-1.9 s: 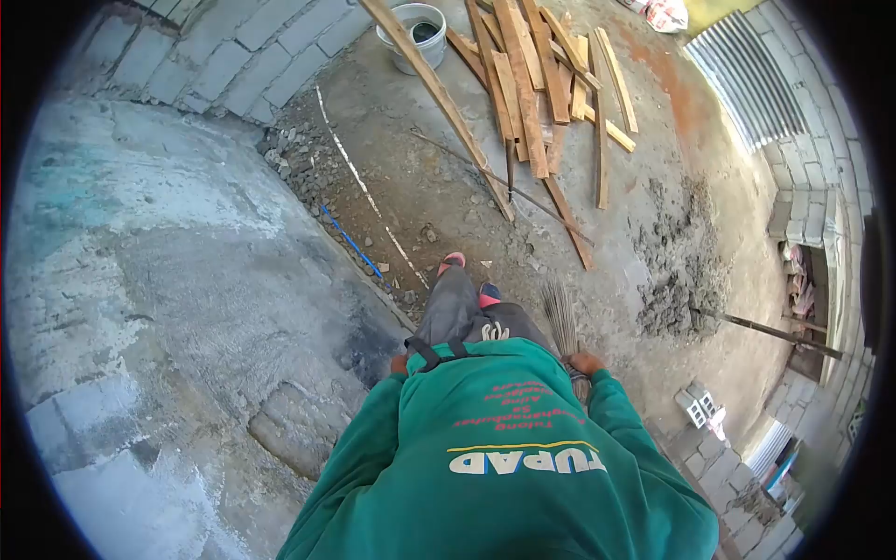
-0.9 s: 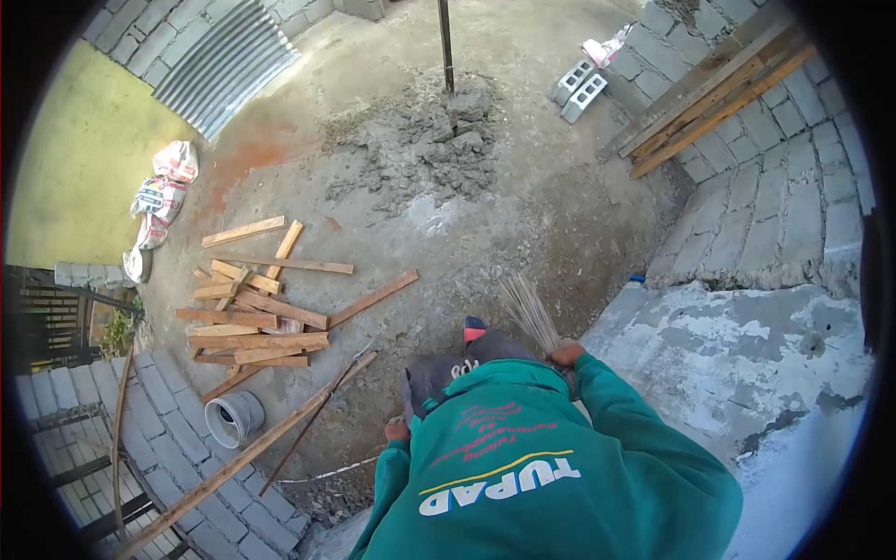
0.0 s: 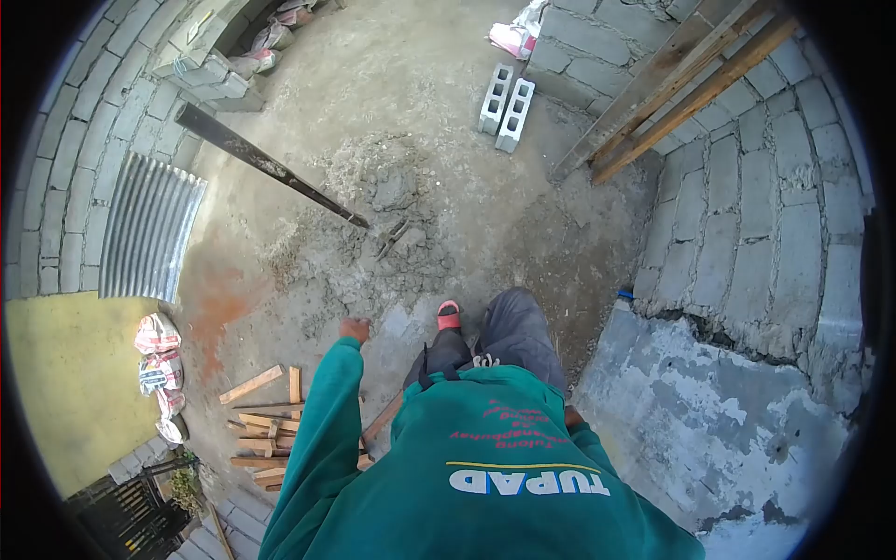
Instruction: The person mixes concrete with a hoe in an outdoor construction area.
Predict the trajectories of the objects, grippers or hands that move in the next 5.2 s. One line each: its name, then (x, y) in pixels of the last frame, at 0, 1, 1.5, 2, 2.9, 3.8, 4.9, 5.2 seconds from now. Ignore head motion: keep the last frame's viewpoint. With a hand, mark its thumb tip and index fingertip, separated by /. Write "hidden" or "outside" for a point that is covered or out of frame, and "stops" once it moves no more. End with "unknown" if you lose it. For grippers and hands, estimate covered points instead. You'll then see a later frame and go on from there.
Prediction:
stick broom: hidden (522, 81) (454, 15) (420, 5) outside outside outside outside
left hand: (369, 324)/(367, 327) (427, 214)/(425, 226) (334, 69)/(332, 78) (326, 66)/(323, 72) (252, 22)/(255, 25) outside outside outside
right hand: (547, 413)/(549, 412) (536, 97)/(542, 107) (468, 26)/(477, 33) (434, 7)/(435, 13) outside outside outside outside

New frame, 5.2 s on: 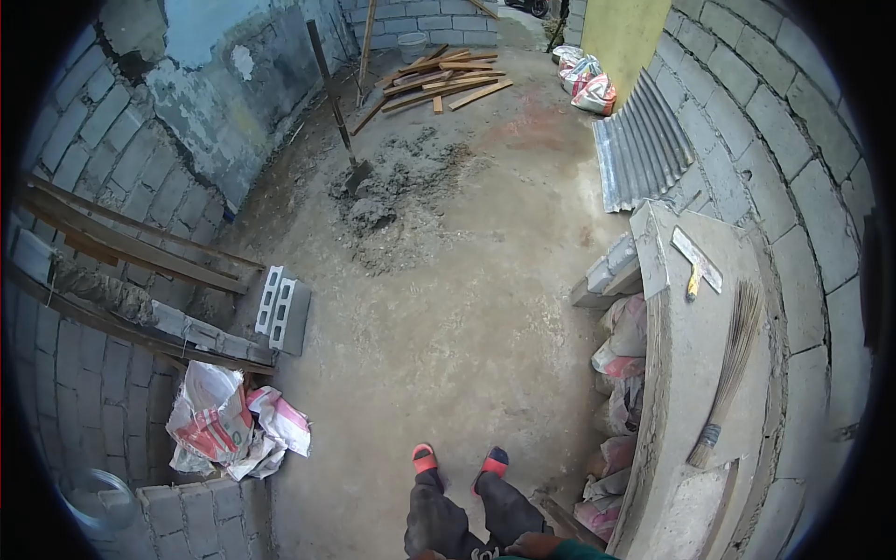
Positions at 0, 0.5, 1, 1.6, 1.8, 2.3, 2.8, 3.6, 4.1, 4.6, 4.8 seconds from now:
left hand: (461, 544)/(454, 542) (425, 486)/(418, 477) (398, 438)/(393, 432) (412, 423)/(410, 418) (409, 424)/(409, 418) (402, 427)/(402, 418) (390, 415)/(387, 411) (426, 501)/(415, 498) (381, 537)/(379, 533) (358, 432)/(359, 433) (351, 401)/(352, 404)
right hand: (513, 553)/(509, 553) (482, 462)/(485, 462) (476, 416)/(481, 411) (469, 404)/(471, 400) (480, 399)/(483, 399) (453, 402)/(455, 399) (449, 422)/(453, 415) (482, 487)/(482, 490) (544, 448)/(547, 452) (538, 448)/(536, 447) (530, 413)/(535, 418)

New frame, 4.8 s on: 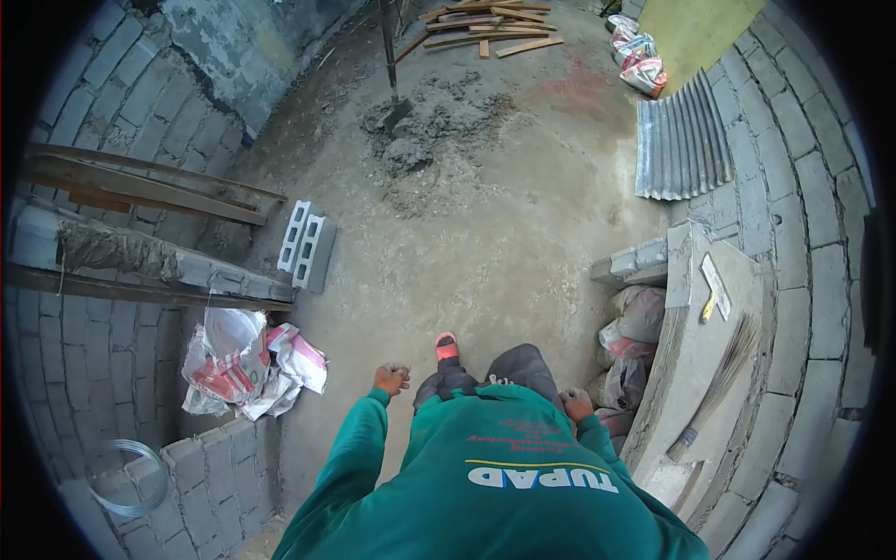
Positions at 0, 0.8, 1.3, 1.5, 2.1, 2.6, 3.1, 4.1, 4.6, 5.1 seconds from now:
left hand: (407, 369)/(406, 371) (437, 344)/(437, 347) (495, 419)/(498, 422) (461, 428)/(465, 428) (425, 472)/(429, 471) (406, 497)/(409, 497) (377, 525)/(377, 523) outside outside outside
right hand: (561, 393)/(563, 397) (763, 67)/(761, 57) (765, 27)/(752, 58) unknown

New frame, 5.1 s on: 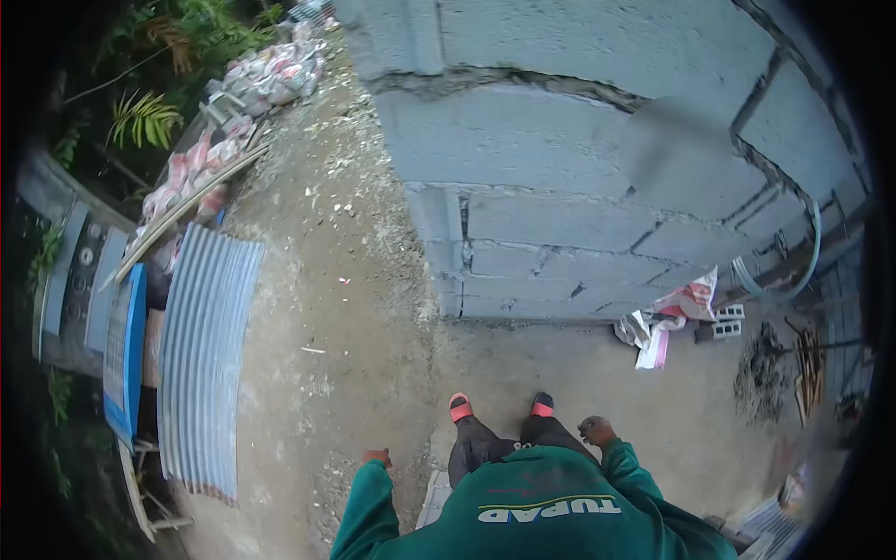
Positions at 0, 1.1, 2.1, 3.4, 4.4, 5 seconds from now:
left hand: (389, 453)/(390, 452) (623, 419)/(625, 414) (737, 402)/(736, 396) (772, 360)/(769, 356) (784, 360)/(780, 360) (794, 294)/(792, 295)
right hand: (579, 426)/(581, 429) (666, 494)/(663, 492) (751, 468)/(749, 467) (791, 397)/(788, 398) (793, 367)/(791, 369) (802, 329)/(801, 329)

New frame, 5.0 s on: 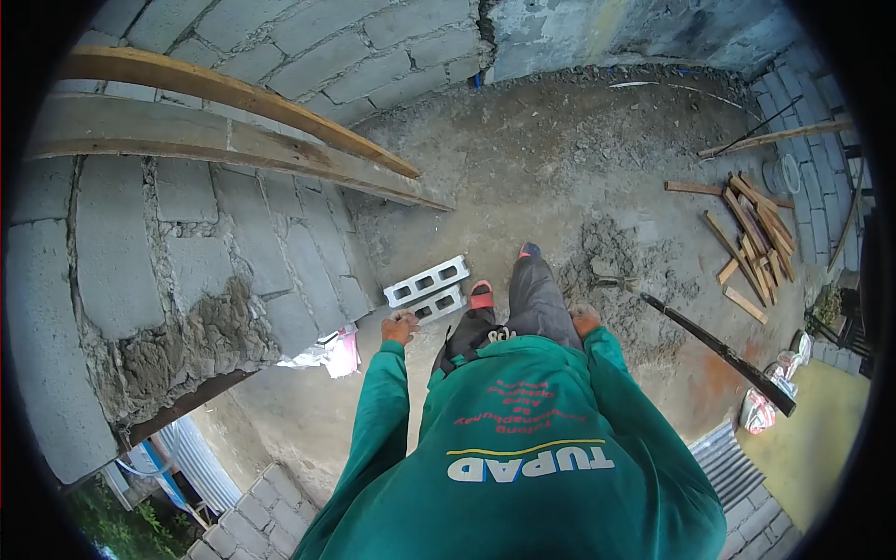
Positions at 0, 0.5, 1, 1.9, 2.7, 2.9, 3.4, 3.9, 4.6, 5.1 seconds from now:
long orange-brown wooden plank: (252, 98) (252, 98) (252, 98) (252, 98) (252, 98) (252, 98) (202, 101) (206, 107) (217, 112) (211, 126)
left hand: (409, 316)/(412, 314) (441, 337)/(448, 339) (458, 244)/(459, 244) (171, 132)/(170, 152) (96, 166)/(123, 174) (126, 173)/(149, 190) (164, 102)/(150, 139) (176, 112)/(152, 161) (159, 119)/(141, 149) (161, 113)/(138, 156)
right hand: (567, 317)/(567, 313) (563, 229)/(566, 232) (564, 174)/(563, 176) (257, 101)/(263, 95) (185, 104)/(188, 102) (194, 51)/(202, 50) (177, 80)/(184, 79) (150, 78)/(154, 82) (165, 86)/(170, 87) (159, 89)/(163, 95)

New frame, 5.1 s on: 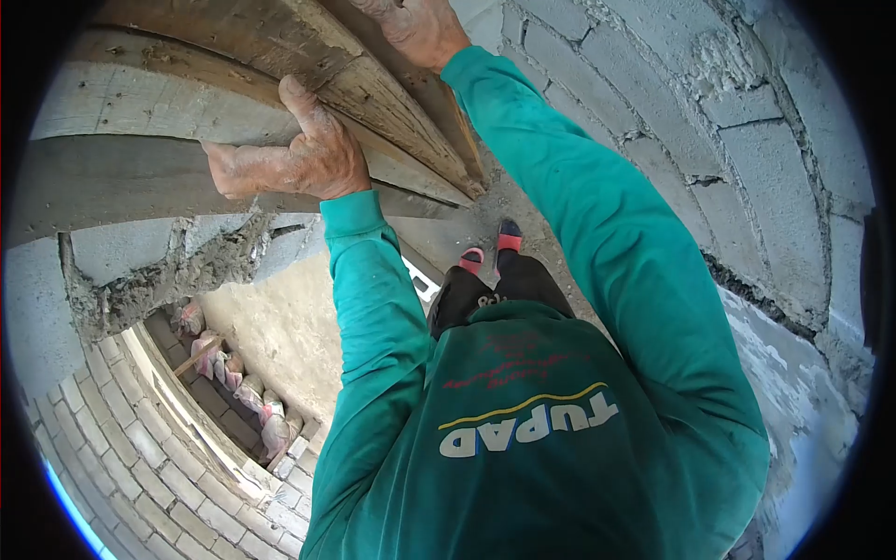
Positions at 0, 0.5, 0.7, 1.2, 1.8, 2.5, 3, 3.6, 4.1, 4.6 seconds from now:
long-handled shovel: hidden hidden hidden (476, 501) (446, 473) (450, 468) (510, 419) (489, 347) (498, 291) (508, 298)
long orange-brown wooden plank: (399, 56) (425, 71) stops
left hand: (301, 74)/(205, 139) (418, 247)/(387, 219) (468, 291)/(467, 272) (410, 303)/(407, 300) (390, 373)/(389, 369) (501, 458)/(495, 445) (512, 416)/(502, 417) (492, 353)/(483, 354) (511, 282)/(505, 279) (516, 291)/(509, 289)
right hand: outside (559, 328)/(574, 323) (525, 411)/(535, 413) (521, 513)/(526, 519) (416, 482)/(415, 485) (396, 500)/(397, 500) (452, 493)/(463, 490) (434, 471)/(440, 480) (439, 396)/(444, 402) (458, 414)/(459, 426)

